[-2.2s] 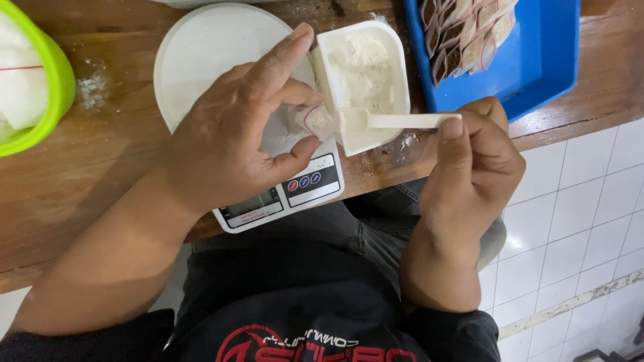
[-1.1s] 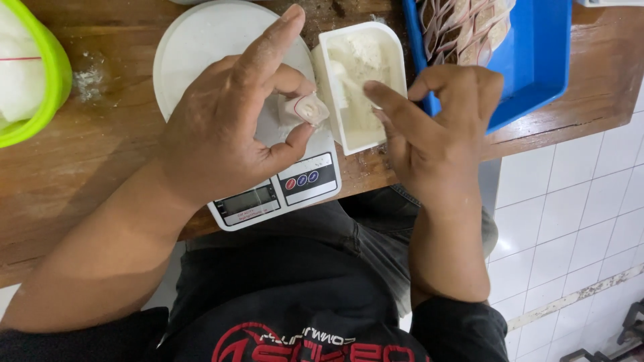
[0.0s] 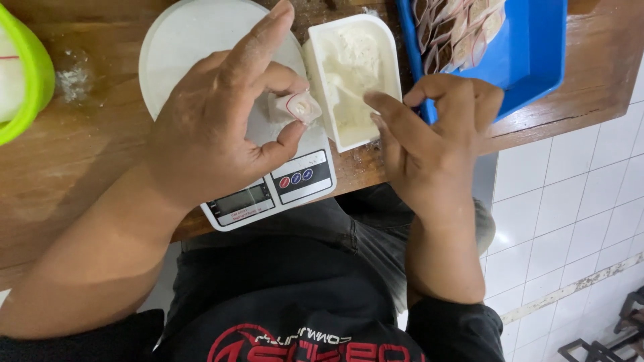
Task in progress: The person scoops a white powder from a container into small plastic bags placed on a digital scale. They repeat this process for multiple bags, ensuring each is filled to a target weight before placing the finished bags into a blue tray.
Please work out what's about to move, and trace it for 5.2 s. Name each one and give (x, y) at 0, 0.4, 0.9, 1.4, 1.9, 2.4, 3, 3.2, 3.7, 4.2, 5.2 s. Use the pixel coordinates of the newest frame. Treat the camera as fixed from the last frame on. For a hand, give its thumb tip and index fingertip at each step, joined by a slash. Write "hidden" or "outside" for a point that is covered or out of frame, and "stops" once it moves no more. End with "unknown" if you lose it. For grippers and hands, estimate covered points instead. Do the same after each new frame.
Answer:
white plastic measuring spoon: (353, 97) (359, 118) (366, 117) (390, 113) (328, 139) (366, 109) (382, 118) (391, 110) (360, 109) (327, 139) (342, 137)
left hand: (299, 110)/(281, 27) (297, 108)/(284, 31) (299, 113)/(286, 33) (301, 121)/(287, 32) (309, 120)/(286, 32) (301, 114)/(277, 23) (300, 115)/(280, 26) (300, 117)/(282, 25) (304, 122)/(284, 25) (307, 120)/(280, 24) (304, 116)/outside
right hand: (384, 104)/(371, 95) (389, 122)/(376, 114) (389, 115)/(382, 122) (450, 108)/(430, 126) (360, 159)/(356, 139) (400, 121)/(387, 111) (429, 106)/(416, 132) (450, 101)/(433, 124) (418, 103)/(400, 125) (362, 165)/(353, 139) (376, 152)/(360, 146)

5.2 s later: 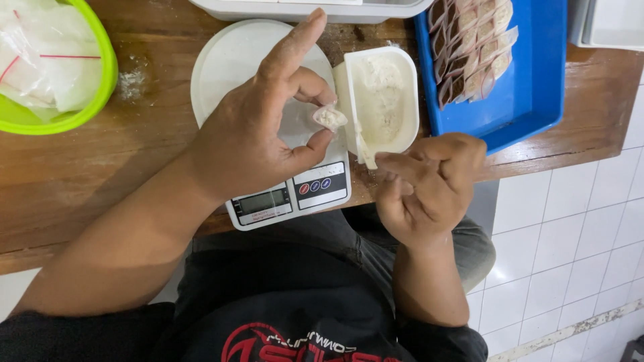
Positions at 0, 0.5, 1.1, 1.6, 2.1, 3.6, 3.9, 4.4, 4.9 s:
white plastic measuring spoon: (363, 149) hidden hidden hidden (364, 146) (383, 137) (404, 134) (380, 143) (388, 159)
small clear zip bag with red line: (328, 118) (318, 115) (323, 117) (317, 136) (323, 126) stops
left hand: (331, 128)/(311, 28) (325, 135)/(312, 21) (325, 139)/(326, 29) (337, 165)/(333, 37) (337, 153)/(329, 32) (341, 151)/(327, 37) (339, 157)/(331, 43) (343, 156)/(330, 43) (346, 154)/(323, 33)
right hand: (394, 164)/(380, 157) (339, 114)/(338, 118) (359, 116)/(338, 126) (338, 134)/(328, 142) (383, 172)/(391, 157) (410, 134)/(406, 157) (454, 129)/(442, 157) (432, 157)/(419, 171) (423, 195)/(417, 167)

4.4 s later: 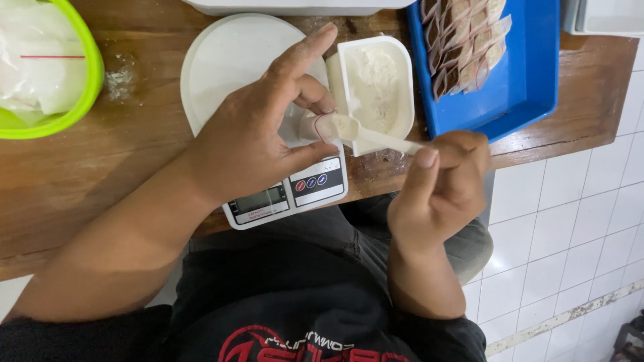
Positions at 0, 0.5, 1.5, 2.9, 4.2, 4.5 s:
white plastic measuring spoon: (377, 138) (387, 153) hidden (354, 117) stops
small clear zip bag with red line: (320, 127) (320, 124) (325, 140) (569, 37) outside outside
left hand: (340, 152)/(324, 37) (343, 150)/(316, 27) (343, 166)/(338, 48) (338, 140)/(350, 75) (335, 136)/(332, 46) (334, 130)/(332, 94)
right hand: (430, 150)/(417, 165) (422, 189)/(415, 161) (348, 149)/(341, 147) outside/(618, 34) outside outside

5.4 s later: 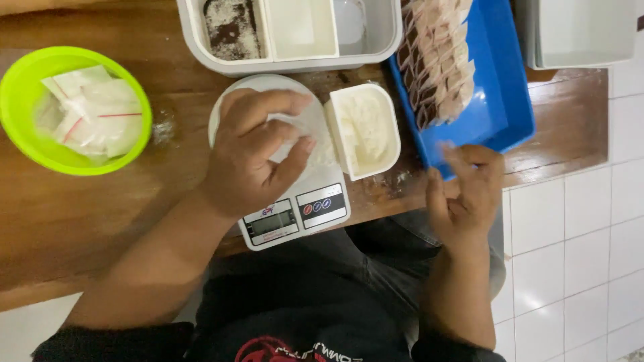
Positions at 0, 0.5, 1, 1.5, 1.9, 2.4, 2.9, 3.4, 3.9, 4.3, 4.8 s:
small clear zip bag with red line: hidden hidden hidden (68, 142) (139, 177) (402, 237) (415, 232) (425, 218) (420, 216) (407, 212) (405, 213)
left hand: (311, 138)/(304, 124) (254, 147)/(258, 121) (112, 142)/(90, 145) (65, 141)/(78, 147) (118, 178)/(117, 188) (382, 242)/(378, 237) (408, 237)/(403, 224) (413, 226)/(423, 193) (417, 221)/(436, 206) (411, 219)/(426, 198) (400, 221)/(425, 197)
right hand: (432, 170)/(445, 158) (501, 191)/(494, 194) (512, 204)/(516, 193) (511, 208)/(511, 199) (521, 230)/(511, 216) (430, 270)/(451, 214) (408, 234)/(420, 216) (419, 216)/(449, 201) (398, 214)/(423, 198) (409, 218)/(420, 212) (398, 223)/(406, 215)

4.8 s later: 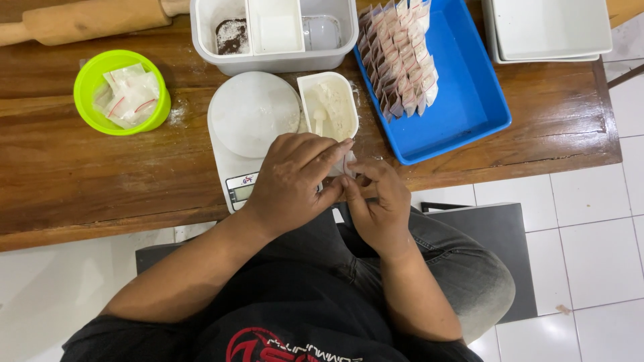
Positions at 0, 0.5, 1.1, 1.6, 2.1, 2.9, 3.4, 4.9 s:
small clear zip bag with red line: (344, 164) (341, 165) (336, 170) (324, 184) (320, 181) (266, 72) (265, 94) (259, 90)
left hand: (342, 173)/(352, 141) (340, 176)/(350, 146) (339, 182)/(343, 155) (336, 193)/(335, 170) (325, 190)/(328, 171) (278, 78)/(261, 58) (272, 97)/(256, 80) (267, 91)/(254, 79)
right hand: (343, 177)/(348, 168) (343, 175)/(344, 168) (337, 181)/(341, 178) (325, 191)/(331, 188) (321, 191)/(334, 174) (432, 79)/(434, 78) (452, 51)/(437, 48) outside

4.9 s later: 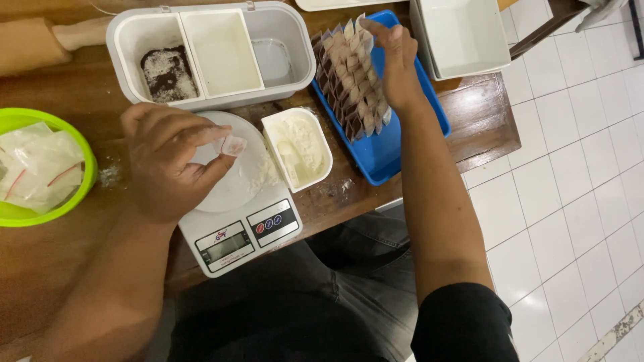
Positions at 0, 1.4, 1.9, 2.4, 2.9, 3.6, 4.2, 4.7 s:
white plastic measuring spoon: (290, 162) (290, 162) (290, 162) (290, 162) (290, 162) (290, 162) (290, 162) (306, 172)
small clear zip bag with red line: (230, 145) (246, 158) (252, 162) (249, 154) stops
left hand: (239, 143)/(225, 134) (255, 160)/(248, 146) (257, 163)/(249, 150) (258, 163)/(243, 141) (252, 157)/(241, 141) stops
right hand: (400, 35)/(361, 23) (252, 162)/(249, 160) (265, 175)/(270, 171) (330, 179)/(330, 179) (323, 181)/(322, 162) (287, 190)/(292, 175) (284, 181)/(285, 166) (307, 171)/(307, 167)

